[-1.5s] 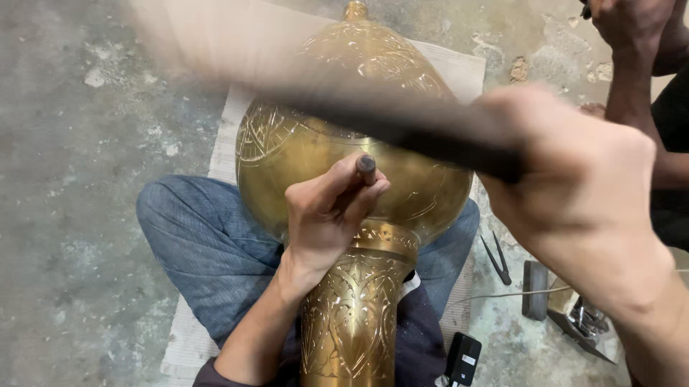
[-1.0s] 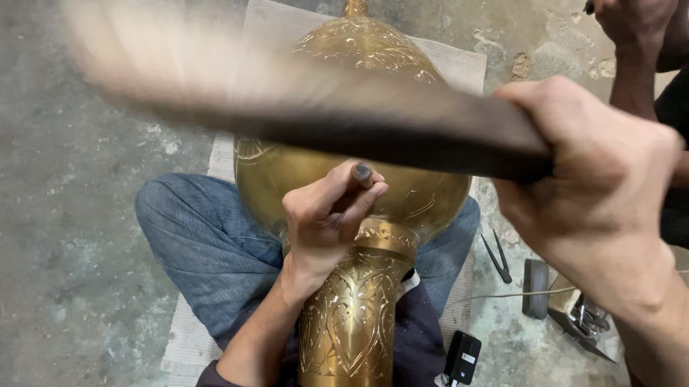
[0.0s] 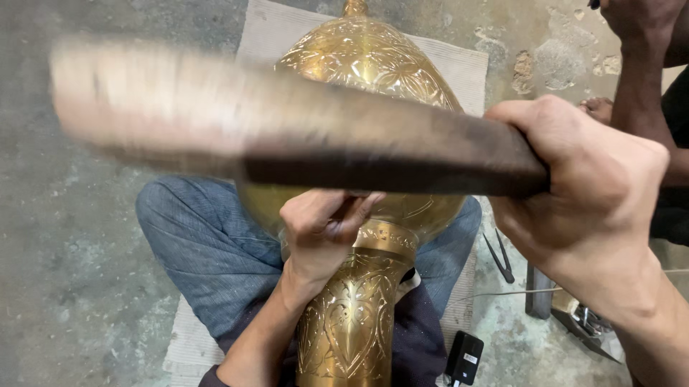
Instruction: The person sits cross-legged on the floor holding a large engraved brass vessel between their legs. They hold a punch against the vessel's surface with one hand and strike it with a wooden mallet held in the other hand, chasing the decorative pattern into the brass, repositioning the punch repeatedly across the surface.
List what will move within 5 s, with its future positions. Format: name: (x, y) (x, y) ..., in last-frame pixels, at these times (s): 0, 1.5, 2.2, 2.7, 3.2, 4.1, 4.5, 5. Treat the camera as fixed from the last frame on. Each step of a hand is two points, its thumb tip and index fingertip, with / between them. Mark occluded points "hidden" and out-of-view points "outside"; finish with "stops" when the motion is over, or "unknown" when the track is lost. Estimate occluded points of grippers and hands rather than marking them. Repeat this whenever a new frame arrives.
dark wooden mallet stick: (371, 140) (389, 180) (435, 179) (385, 167) (417, 183) (403, 193) (486, 146) (524, 124)
rust-brown metal punch: hidden hidden hidden hidden hidden hidden (271, 150) (378, 90)
left hand: (378, 189)/(366, 185) (374, 201)/(373, 194) (375, 204)/(373, 198) (380, 200)/(375, 190) (381, 205)/(379, 195) (376, 212)/(376, 206) (300, 157)/(289, 147) (371, 119)/(389, 63)
right hand: (479, 141)/(497, 121) (474, 155)/(484, 148) (481, 151)/(488, 146) (494, 155)/(492, 140) (490, 161)/(494, 156) (480, 180)/(487, 167) (487, 187)/(520, 161) (472, 182)/(497, 165)

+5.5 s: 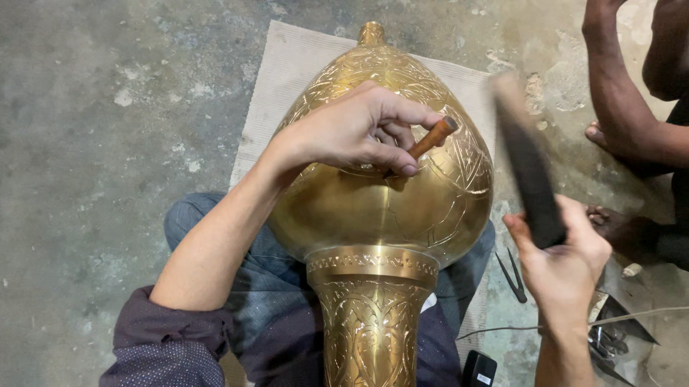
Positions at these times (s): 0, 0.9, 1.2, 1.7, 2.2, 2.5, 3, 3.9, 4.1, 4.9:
dark wooden mallet stick: (533, 183) (536, 200) (575, 191) (559, 203) (531, 188) (541, 167) (502, 147) (480, 127) (471, 133) (536, 82)
rust-brown metal punch: (426, 143) (436, 175) (435, 175) (434, 172) (424, 167) (413, 157) (399, 152) (373, 150) (369, 148) (361, 153)
left hand: (417, 166)/(455, 120) (411, 195)/(444, 174) (413, 193)/(446, 174) (414, 192)/(449, 171) (409, 190)/(431, 165) (404, 183)/(431, 147) (398, 179)/(412, 133) (378, 174)/(384, 133) (373, 176)/(376, 138) (366, 180)/(364, 135)
right hand: (504, 216)/(536, 198) (512, 221)/(535, 211) (516, 220)/(533, 219) (519, 220)/(549, 208) (528, 215)/(544, 200) (522, 201)/(543, 188) (521, 189)/(536, 170) (515, 162)/(520, 142) (515, 159)/(518, 147) (482, 143)/(487, 112)

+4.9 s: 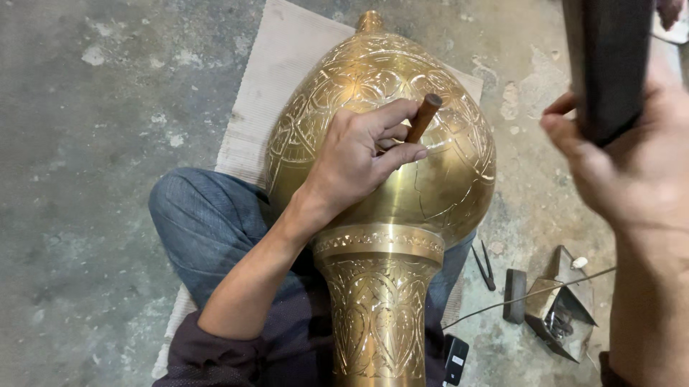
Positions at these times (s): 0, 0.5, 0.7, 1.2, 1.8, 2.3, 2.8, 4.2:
dark wooden mallet stick: (608, 65) (528, 87) (496, 111) (595, 80) (556, 98) (614, 86) (510, 126) (522, 189)
rust-brown metal punch: (420, 124) (418, 128) (418, 132) (421, 131) (421, 130) (421, 135) (421, 142) (437, 173)
left hand: (422, 150)/(424, 106) (422, 154)/(426, 116) (425, 153)/(428, 108) (424, 154)/(428, 114) (423, 157)/(423, 129) (420, 162)/(422, 133) (419, 169)/(422, 151) (418, 197)/(415, 183)
right hand: (544, 119)/(555, 90) (541, 122)/(548, 104) (550, 132)/(563, 112) (544, 133)/(563, 109) (544, 129)/(559, 92) (538, 132)/(562, 108) (547, 154)/(551, 133) (515, 209)/(515, 201)

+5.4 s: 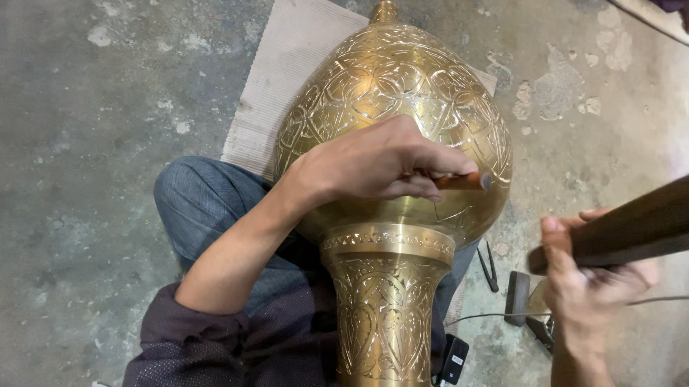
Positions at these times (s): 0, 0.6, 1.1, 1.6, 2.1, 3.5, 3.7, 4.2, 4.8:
dark wooden mallet stick: (630, 228) (523, 196) (658, 174) (636, 146) (545, 170) (506, 194) (538, 194) (634, 222) (614, 209)
rust-brown metal punch: (459, 182) (462, 193) (420, 158) (424, 166) (433, 173) (432, 195) (436, 195) (436, 201) (430, 210)
left hand: (442, 197)/(467, 185) (442, 202)/(462, 195) (426, 184)/(431, 151) (425, 189)/(434, 163) (433, 195)/(442, 167) (428, 214)/(446, 196) (426, 213)/(448, 196) (420, 218)/(441, 195) (416, 221)/(441, 205)
right hand: (549, 227)/(562, 232) (526, 227)/(545, 228) (566, 212)/(588, 182) (567, 194)/(583, 172) (576, 205)/(579, 178) (538, 215)/(540, 198) (539, 214)/(541, 206) (535, 221)/(537, 220) (536, 231)/(548, 220)

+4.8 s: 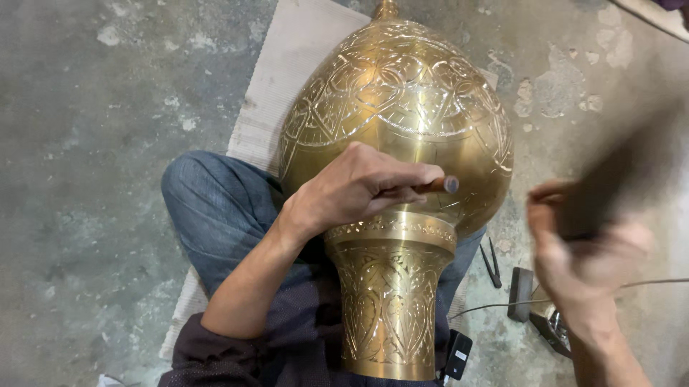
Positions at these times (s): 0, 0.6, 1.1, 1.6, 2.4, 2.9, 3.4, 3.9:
dark wooden mallet stick: (614, 177) (484, 190) (581, 193) (543, 205) (544, 213) (536, 200) (576, 160) (562, 150)
rust-brown metal punch: (435, 186) (424, 193) (430, 194) (426, 201) (339, 131) (441, 136) (442, 137) (446, 148)
left hand: (421, 198)/(446, 180) (417, 201)/(436, 189) (413, 205)/(433, 190) (407, 210)/(420, 196) (358, 142)/(348, 128) (453, 152)/(456, 121) (445, 160)/(463, 121) (444, 170)/(449, 146)
right hand: (538, 204)/(550, 192) (540, 206)/(537, 193) (535, 205)/(532, 198) (524, 210)/(544, 192) (494, 237)/(507, 230) (522, 231)/(538, 216) (575, 199)/(595, 178) (612, 164)/(627, 137)

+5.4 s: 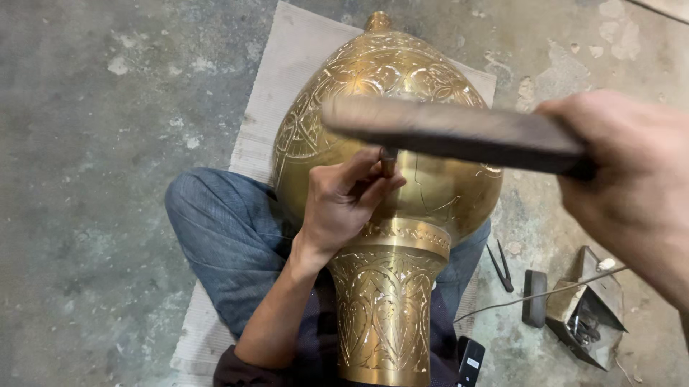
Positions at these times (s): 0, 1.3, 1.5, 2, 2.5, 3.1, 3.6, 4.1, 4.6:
dark wooden mallet stick: (484, 138) (449, 145) (444, 122) (446, 168) (455, 164) (443, 161) (441, 169) (424, 172) (425, 190)
rust-brown metal punch: (389, 161) (372, 177) (372, 177) hidden hidden hidden hidden hidden hidden
left hand: (400, 177)/(397, 158) (391, 186)/(385, 174) (393, 187)/(385, 178) (396, 196)/(390, 184) (392, 194)/(387, 182) (397, 194)/(393, 182) (398, 202)/(397, 193) (397, 205)/(392, 195) (392, 212)/(391, 204)
right hand: (553, 151)/(541, 119) (539, 144)/(524, 126) (529, 136)/(522, 106) (529, 140)/(518, 132) (536, 145)/(519, 127) (529, 140)/(511, 125) (519, 144)/(518, 145) (517, 152)/(508, 132) (519, 170)/(506, 144)

